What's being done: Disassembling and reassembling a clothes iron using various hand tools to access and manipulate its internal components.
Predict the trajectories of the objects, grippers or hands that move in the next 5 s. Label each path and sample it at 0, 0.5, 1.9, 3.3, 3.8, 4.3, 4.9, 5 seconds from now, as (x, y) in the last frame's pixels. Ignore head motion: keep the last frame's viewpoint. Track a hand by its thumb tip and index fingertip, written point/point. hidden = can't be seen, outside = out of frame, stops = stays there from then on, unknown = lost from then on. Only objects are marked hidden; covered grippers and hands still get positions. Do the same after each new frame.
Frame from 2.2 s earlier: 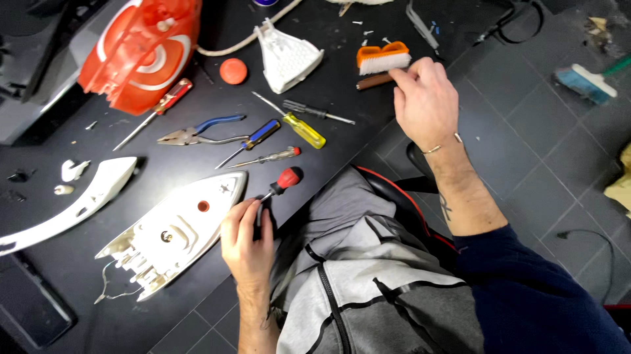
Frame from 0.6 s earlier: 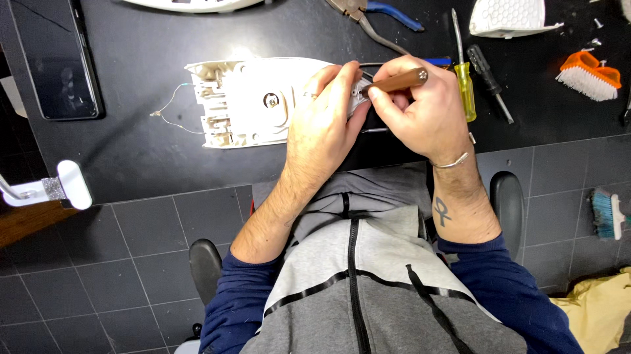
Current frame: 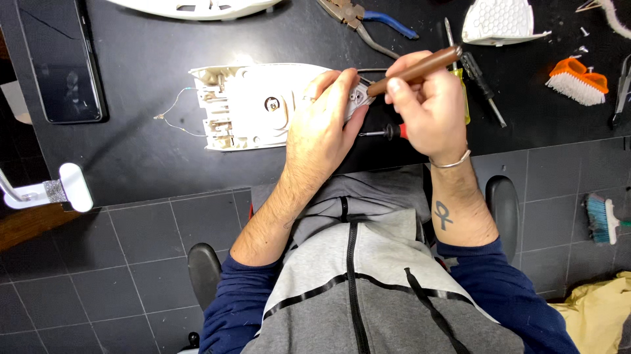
brown pen-shaped magnetic tool: (414, 72) (385, 83) (391, 90) (398, 86) (394, 84) (299, 91) (400, 76) (406, 73)
left hand: (364, 100)/(354, 72) (363, 100)/(352, 72) (363, 104)/(352, 72) (363, 105)/(351, 71) (360, 113)/(348, 81) (288, 112)/(245, 84) (285, 114)/(267, 89) (287, 112)/(268, 89)
right hand: (392, 80)/(387, 78) (369, 90)/(369, 88) (372, 97)/(371, 92) (379, 90)/(377, 84) (369, 87)/(371, 79) (283, 100)/(287, 93) (375, 78)/(372, 85) (385, 79)/(383, 92)

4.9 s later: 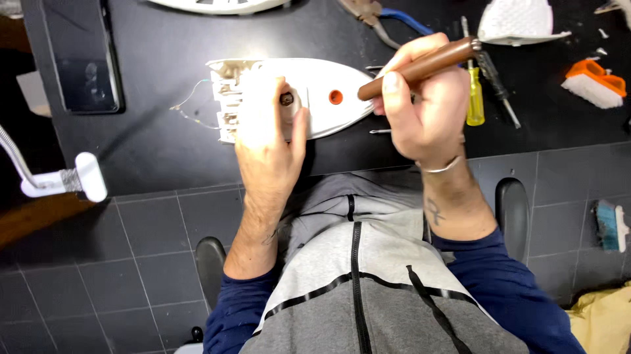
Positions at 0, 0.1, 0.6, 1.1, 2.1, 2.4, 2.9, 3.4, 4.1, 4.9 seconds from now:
brown pen-shaped magnetic tool: (419, 69) (424, 68) (403, 78) (403, 79) (390, 95) (416, 91) (453, 103) (564, 130) (557, 121) (558, 121)
left hand: (299, 107)/(282, 81) (300, 105)/(283, 81) (307, 108)/(286, 83) (309, 109)/(287, 82) (317, 112)/(292, 82) (359, 117)/(352, 85) (370, 103)/(378, 83) (362, 94)/(364, 101) (358, 95)/(380, 74) (376, 84)/(387, 69)
right hand: (394, 70)/(389, 78) (402, 73)/(399, 87) (384, 83)/(392, 88) (386, 84)/(393, 86) (371, 101)/(375, 96) (398, 91)/(399, 85) (428, 98)/(432, 89) (551, 122)/(560, 115) (545, 113)/(554, 107) (548, 112)/(557, 106)

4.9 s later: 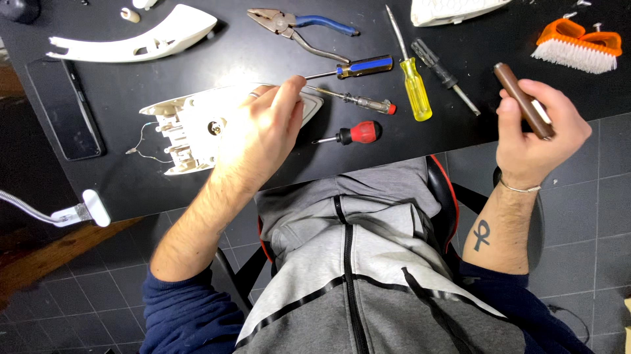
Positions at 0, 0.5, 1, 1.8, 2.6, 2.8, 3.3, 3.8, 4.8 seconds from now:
brown pen-shaped magnetic tool: (524, 101) (387, 172) (385, 173) (493, 109) (497, 106) (500, 97) (526, 98) (523, 90) (527, 88)
small triangular metal plate: hidden (349, 131) (336, 135) hidden hidden outside stops
left hand: (294, 100)/(299, 85) (347, 137)/(345, 126) (331, 141)/(328, 127) outside outside (146, 62)/(144, 44) (145, 86)/(132, 70) (180, 120)/(178, 95) (192, 117)/(189, 99)
right hand: (511, 92)/(520, 84) (376, 166)/(381, 160) (369, 168)/(376, 159) (487, 99)/(495, 87) (490, 96)/(500, 86) (493, 91)/(503, 81) (531, 104)/(537, 87) (523, 91)/(529, 92) (526, 88)/(537, 86)

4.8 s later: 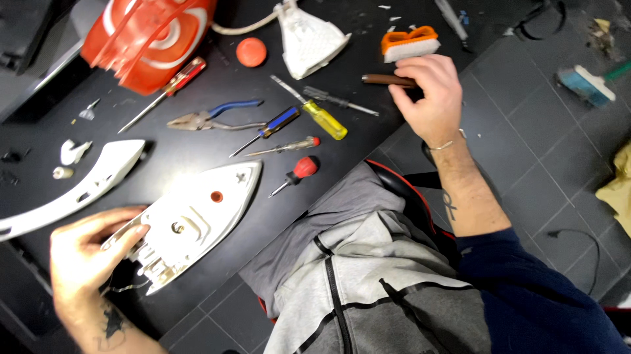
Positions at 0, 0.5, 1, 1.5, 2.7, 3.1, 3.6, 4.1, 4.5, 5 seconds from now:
brown pen-shaped magnetic tool: (393, 81) (381, 74) stops
stubby red screwdriver: (299, 173) (299, 173) hidden hidden (266, 167) (171, 191) hidden hidden hidden hidden
left hand: (148, 229)/(140, 215) (136, 227)/(129, 213) (132, 231)/(129, 216) (135, 230)/(129, 218) (139, 229)/(133, 213) (137, 232)/(136, 211) (141, 231)/(138, 208) (139, 230)/(132, 221) (138, 230)/(130, 230) (137, 229)/(131, 228)
right hand: (393, 81)/(397, 76) (339, 114)/(343, 121) (236, 210)/(195, 172) (238, 200)/(200, 163) (240, 187)/(225, 169) (149, 216)/(151, 191) (153, 207)/(152, 197) (146, 201)/(143, 201) (137, 214)/(130, 212) (134, 212)/(131, 209)

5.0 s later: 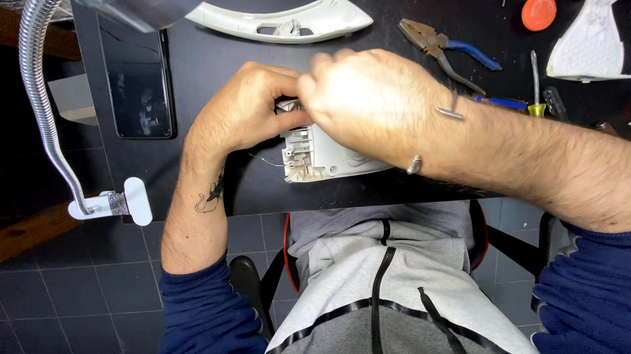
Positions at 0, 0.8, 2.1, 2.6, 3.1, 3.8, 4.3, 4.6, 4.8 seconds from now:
white iron base: (350, 149) (356, 144) (362, 140) stops
left hand: (317, 118)/(310, 112) (320, 125)/(312, 108) (314, 122)/(329, 99) (315, 122)/(329, 105) (314, 121)/(319, 108) (313, 122)/(316, 110) (320, 120)/(311, 114) (315, 121)/(320, 107) (321, 121)/(332, 95)
right hand: (328, 100)/(328, 94) (319, 108)/(338, 93) (358, 99)/(341, 96) (360, 102)/(344, 100) (341, 99)/(342, 102) (342, 95)/(333, 96) (336, 99)/(335, 99) (348, 112)/(347, 112) (357, 108)/(355, 100)

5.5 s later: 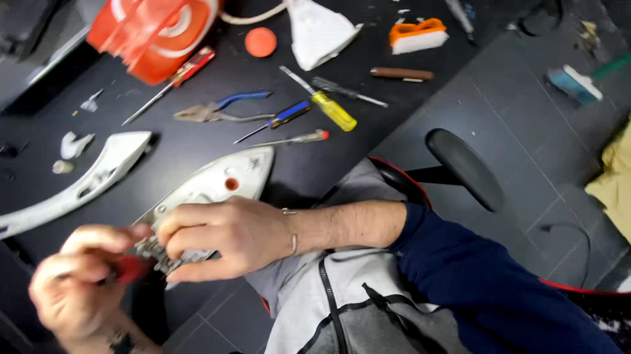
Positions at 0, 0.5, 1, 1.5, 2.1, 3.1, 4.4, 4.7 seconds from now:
brown pen-shaped magnetic tool: (401, 74) (397, 74) (352, 97) (158, 183) (171, 149) (204, 168) (201, 207) (244, 176)
stubby red screwdriver: (126, 268) (67, 265) (66, 242) (118, 224) (102, 234) (80, 272) (79, 260) (17, 258)
white iron base: (205, 205) (205, 205) (205, 205) (204, 211) (195, 213) (202, 214) stops
small silver screw: hidden (156, 210) hidden hidden (184, 184) (182, 193) (168, 209) (92, 188)
left hand: (93, 281)/(110, 272) (28, 242)/(59, 243) (89, 218)/(93, 231) (163, 223)/(136, 213) (154, 223)/(122, 219) (122, 234)/(112, 240) (119, 232)/(123, 236) (49, 211)/(56, 222)
right hand: (175, 270)/(187, 253) (404, 77)/(407, 63) (335, 101)/(328, 90) (138, 198)/(144, 190) (145, 156)/(153, 156) (193, 168)/(189, 165) (189, 220)/(185, 205) (228, 190)/(237, 179)

